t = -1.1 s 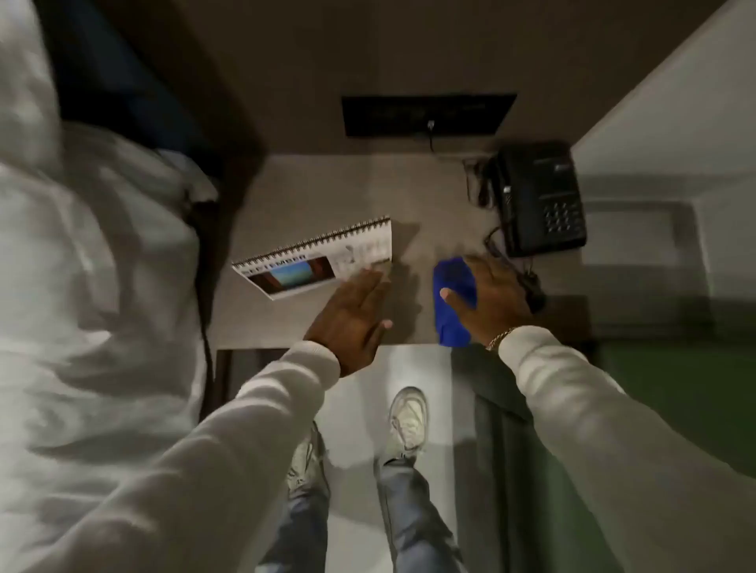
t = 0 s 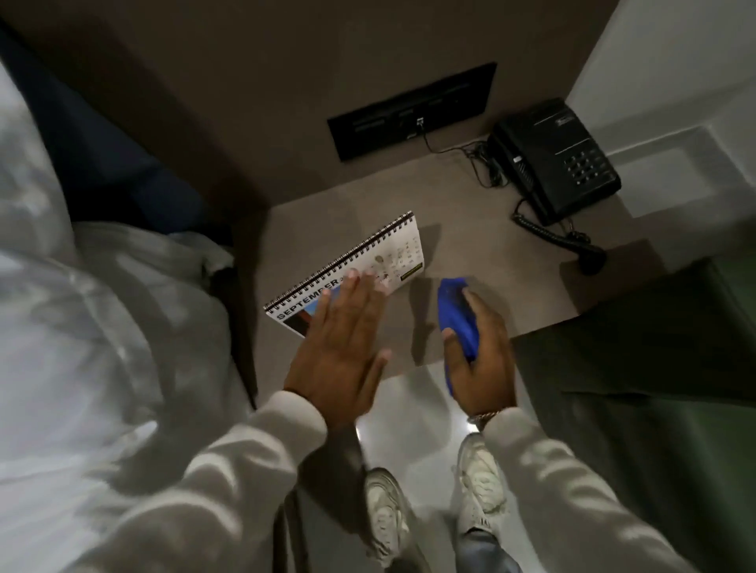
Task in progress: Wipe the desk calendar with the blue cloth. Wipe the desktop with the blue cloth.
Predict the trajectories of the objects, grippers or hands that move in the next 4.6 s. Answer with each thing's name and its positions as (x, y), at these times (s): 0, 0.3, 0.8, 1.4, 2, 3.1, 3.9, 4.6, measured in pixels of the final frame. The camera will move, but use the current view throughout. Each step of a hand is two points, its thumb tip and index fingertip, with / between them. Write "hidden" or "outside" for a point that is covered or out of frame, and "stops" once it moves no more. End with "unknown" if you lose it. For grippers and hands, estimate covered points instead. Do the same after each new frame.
blue cloth: (457, 325) (412, 300) (393, 277) (405, 278) (398, 290) (427, 263) (433, 259) (523, 272)
left hand: (389, 348)/(378, 285) (351, 293)/(340, 222) (357, 317)/(360, 238) (359, 316)/(360, 236) (357, 313)/(363, 239) (357, 308)/(362, 237) (352, 307)/(361, 240) (463, 349)/(433, 305)
right hand: (446, 329)/(465, 291) (410, 296)/(433, 265) (366, 283)/(399, 253) (375, 278)/(401, 257) (365, 295)/(390, 275) (399, 257)/(421, 242) (411, 263)/(431, 246) (490, 310)/(511, 262)

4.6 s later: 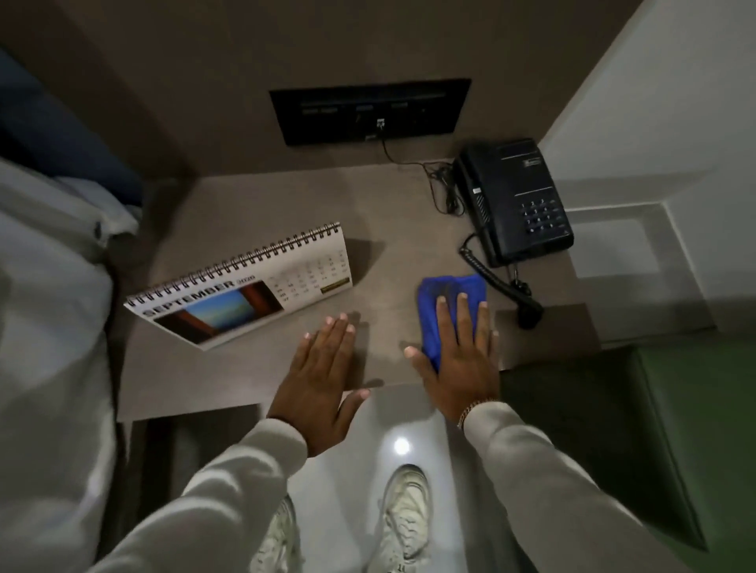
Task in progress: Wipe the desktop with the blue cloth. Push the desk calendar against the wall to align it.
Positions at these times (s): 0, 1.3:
blue cloth: (449, 314) (406, 352)
spiral-bound desk calendar: (248, 289) (245, 204)
left hand: (368, 386)/(350, 329) (108, 157)/(162, 181)
right hand: (411, 346)/(445, 298) (335, 141)/(333, 150)

